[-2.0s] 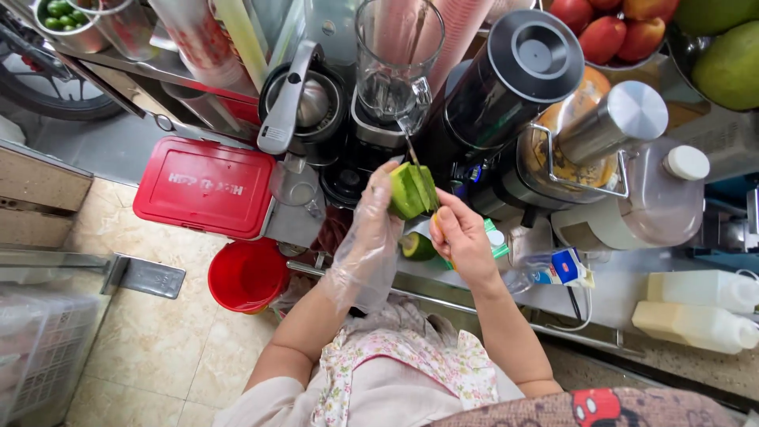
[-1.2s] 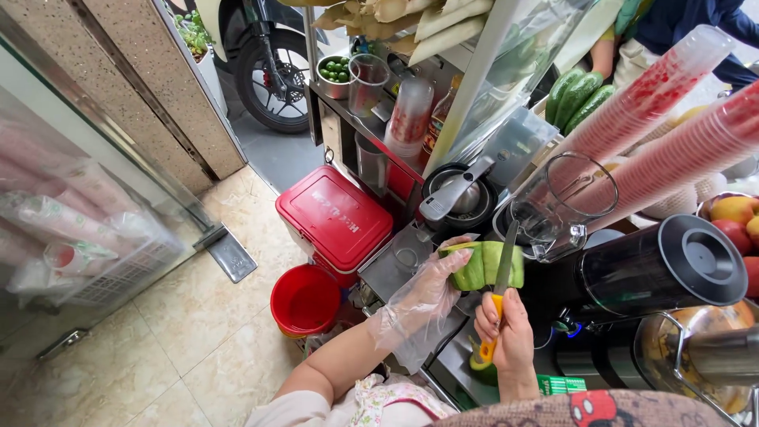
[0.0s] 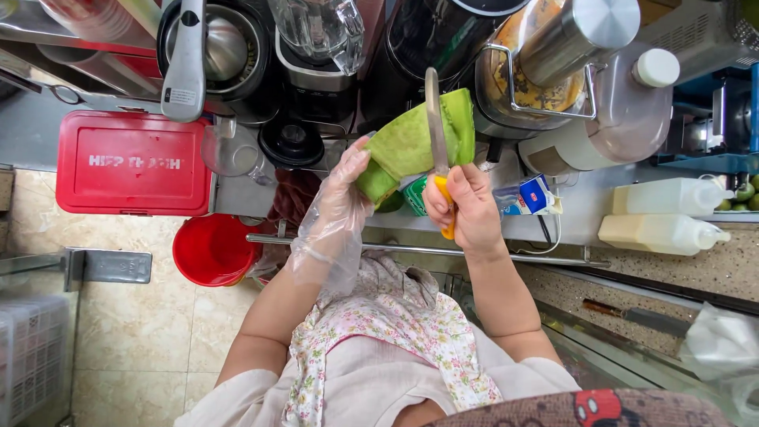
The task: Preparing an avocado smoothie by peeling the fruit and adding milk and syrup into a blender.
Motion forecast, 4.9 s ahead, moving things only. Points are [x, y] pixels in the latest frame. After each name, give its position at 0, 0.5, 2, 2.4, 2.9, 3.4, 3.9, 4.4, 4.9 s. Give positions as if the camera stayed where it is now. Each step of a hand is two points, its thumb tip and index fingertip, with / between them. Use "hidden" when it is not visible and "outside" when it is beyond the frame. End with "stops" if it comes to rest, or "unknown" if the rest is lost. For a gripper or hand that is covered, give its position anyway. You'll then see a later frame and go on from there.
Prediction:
avocado piece: [377, 178] [356, 224] [258, 299] [287, 195] outside [321, 11] stops
strip of avocado peel: [425, 134] [433, 155] hidden hidden hidden hidden hidden hidden hidden
yellow-handled knife: [440, 164] [487, 156] hidden hidden [373, 237] [346, 163] [335, 213] [338, 160] [340, 119]
clear plastic glove: [333, 225] [324, 275] [227, 349] [231, 259] [211, 2] [282, 222] [246, 233] [212, 260] [253, 261]
left hand: [358, 155]/[365, 135] [327, 230]/[350, 181] [208, 315]/[210, 279] [247, 207]/[247, 152] outside [319, 156]/[331, 139] [275, 162]/[285, 166] [191, 203]/[217, 188] [252, 204]/[288, 192]
right hand: [462, 170]/[451, 182] [504, 169]/[489, 184] [386, 270]/[376, 252] [381, 269]/[369, 247] [385, 261]/[381, 219] [350, 191]/[371, 148] [343, 227]/[348, 191] [350, 122]/[344, 113] [307, 202]/[303, 188]

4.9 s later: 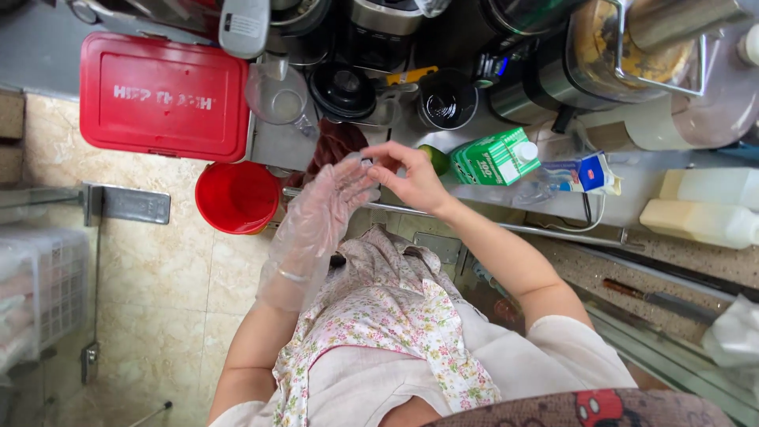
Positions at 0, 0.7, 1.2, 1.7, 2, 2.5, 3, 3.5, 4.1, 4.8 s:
clear plastic glove: [314, 231] [363, 256] [366, 262] [388, 254] [402, 224] [509, 178] [515, 151] [484, 138] [458, 161] [418, 49]
left hand: [319, 171]/[353, 159] [411, 232]/[400, 231] [417, 252]/[413, 240] [428, 255]/[436, 233] [451, 217]/[446, 207] [551, 181]/[568, 155] [566, 135]/[555, 130] [542, 115]/[552, 104] [503, 145]/[516, 123] [379, 77]/[388, 61]
right hand: [372, 172]/[368, 156] [413, 231]/[409, 226] [424, 229]/[418, 226] [437, 217]/[435, 218] [458, 214]/[455, 213] [585, 151]/[578, 154] [575, 146]/[582, 118] [573, 101]/[563, 104] [533, 125]/[530, 131] [451, 38]/[462, 19]

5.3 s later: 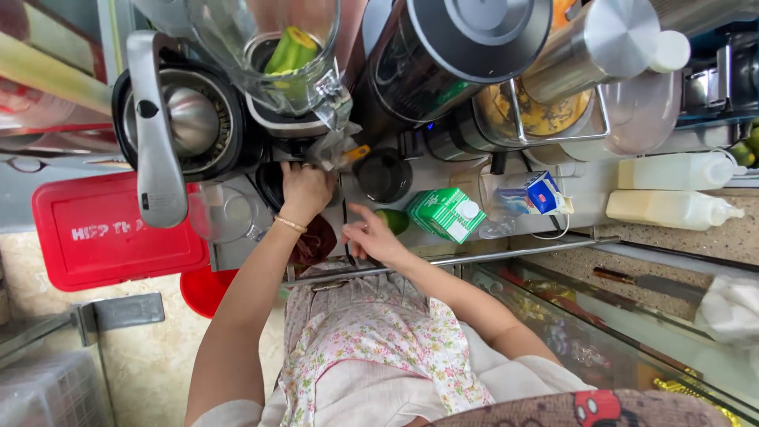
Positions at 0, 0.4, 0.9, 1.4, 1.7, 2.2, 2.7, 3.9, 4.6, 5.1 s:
blue and white carton: [536, 195] [536, 195] [536, 195] [536, 195] [536, 195] [536, 195] [531, 189] [255, 183] outside [155, 0]
metal spoon: hidden hidden hidden hidden hidden hidden hidden [509, 130] [341, 52] [337, 53]
left hand: [331, 181]/[318, 183] [312, 185]/[311, 176] [308, 185]/[316, 167] [308, 184]/[307, 164] [326, 215]/[326, 197] [415, 227]/[424, 206] [491, 230]/[506, 211] [321, 234]/[220, 148] [115, 42]/outside [114, 32]/outside
right hand: [345, 229]/[346, 209] [344, 178]/[341, 175] [336, 180]/[332, 172] [330, 269]/[331, 256] [300, 254]/[306, 237] [414, 281]/[416, 273] [552, 194]/[558, 190] [618, 135]/[566, 126] [389, 88]/[376, 70] [382, 85]/[369, 68]

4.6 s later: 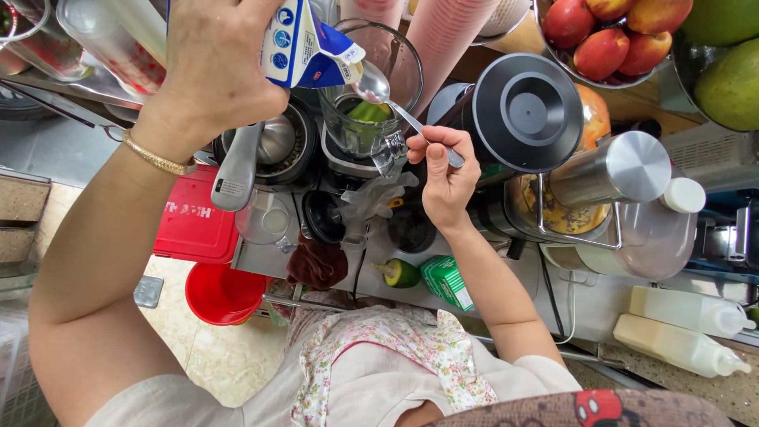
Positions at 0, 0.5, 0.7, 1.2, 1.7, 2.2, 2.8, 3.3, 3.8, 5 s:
blue and white carton: [291, 45] [294, 49] [291, 42] [287, 28] [298, 36] [301, 33] [288, 92] [570, 299] [542, 291] [537, 289]
green Vinamilk carton: [446, 282] [446, 282] [446, 282] [446, 282] [446, 282] [446, 282] [446, 282] [446, 282] [454, 279] [338, 298]
white screw cap: [475, 278] [475, 278] [475, 278] [475, 278] [475, 278] [475, 278] [475, 278] [475, 278] [468, 276] [374, 285]
left hand: [260, 66]/[283, 11] [264, 60]/[301, 4] [261, 61]/[294, 6] [281, 59]/outside [265, 55]/outside [270, 52]/outside [314, 150]/[274, 47] [478, 323]/[490, 244] [460, 308]/[441, 255] [350, 324]/[332, 273]
right hand: [434, 149]/[428, 135] [429, 146]/[422, 132] [431, 143]/[424, 131] [432, 141]/[429, 125] [439, 137]/[428, 126] [442, 136]/[431, 125] [414, 133]/[432, 106] [539, 330]/[590, 295] [520, 303]/[557, 300] [384, 293]/[374, 282]

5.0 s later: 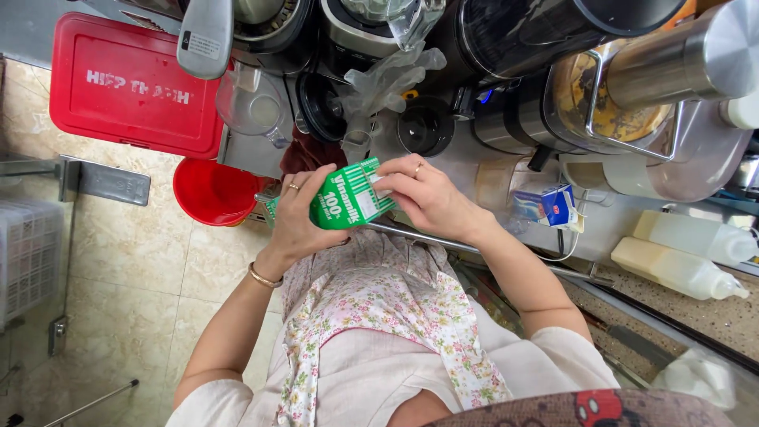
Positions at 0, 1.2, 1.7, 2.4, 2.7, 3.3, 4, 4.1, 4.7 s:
green Vinamilk carton: [338, 198] [266, 180] outside outside outside outside [406, 184] [415, 191] [399, 198]
small clear measuring cup: [356, 140] [352, 150] outside outside outside outside [490, 171] [490, 180] [453, 153]
left hand: [350, 227]/[332, 167] [288, 204]/[260, 140] [201, 31]/outside outside outside [313, 57]/outside [428, 218]/[466, 150] [431, 219]/[458, 154] [391, 224]/[390, 169]
right hand: [391, 194]/[381, 180] [377, 158]/[378, 149] outside outside outside [506, 23]/[497, 32] [501, 200]/[499, 200] [500, 205]/[497, 205] [454, 173]/[466, 169]

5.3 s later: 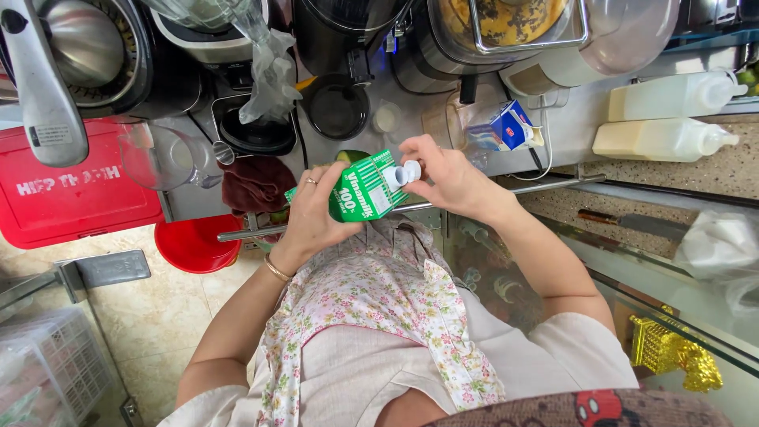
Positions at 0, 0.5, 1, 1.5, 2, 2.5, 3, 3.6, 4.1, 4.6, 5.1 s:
green Vinamilk carton: [353, 190] [362, 190] [399, 200] [511, 219] [543, 184] [544, 161] [528, 167] stops
white screw cap: [410, 171] [415, 176] [440, 191] [541, 228] [566, 190] [569, 172] stops
small clear measuring cup: [387, 119] [387, 119] [387, 119] [387, 119] [387, 119] [387, 119] [387, 119] [387, 127] [316, 185] [309, 149] [317, 136]
black plastic jug: [337, 108] [337, 108] [337, 108] [337, 108] [337, 108] [337, 108] [337, 108] [337, 108] [329, 111] [366, 137] [356, 134]
left hand: [357, 220]/[345, 164] [365, 219]/[355, 164] [391, 228]/[392, 172] [491, 238]/[513, 190] [519, 201]/[540, 159] [497, 161]/[528, 130] [392, 148]/[373, 117] [401, 138]/[383, 117] [328, 197]/[304, 171] [318, 162]/[293, 137] [322, 150]/[303, 124]
right hand: [407, 188]/[405, 150] [418, 190]/[408, 163] [441, 210]/[448, 185] [546, 221]/[562, 225] [567, 187]/[581, 182] [553, 166]/[593, 155] [406, 135]/[411, 106] [370, 132]/[362, 103] [341, 152]/[344, 132] [381, 169]/[385, 150] [373, 169]/[382, 147]

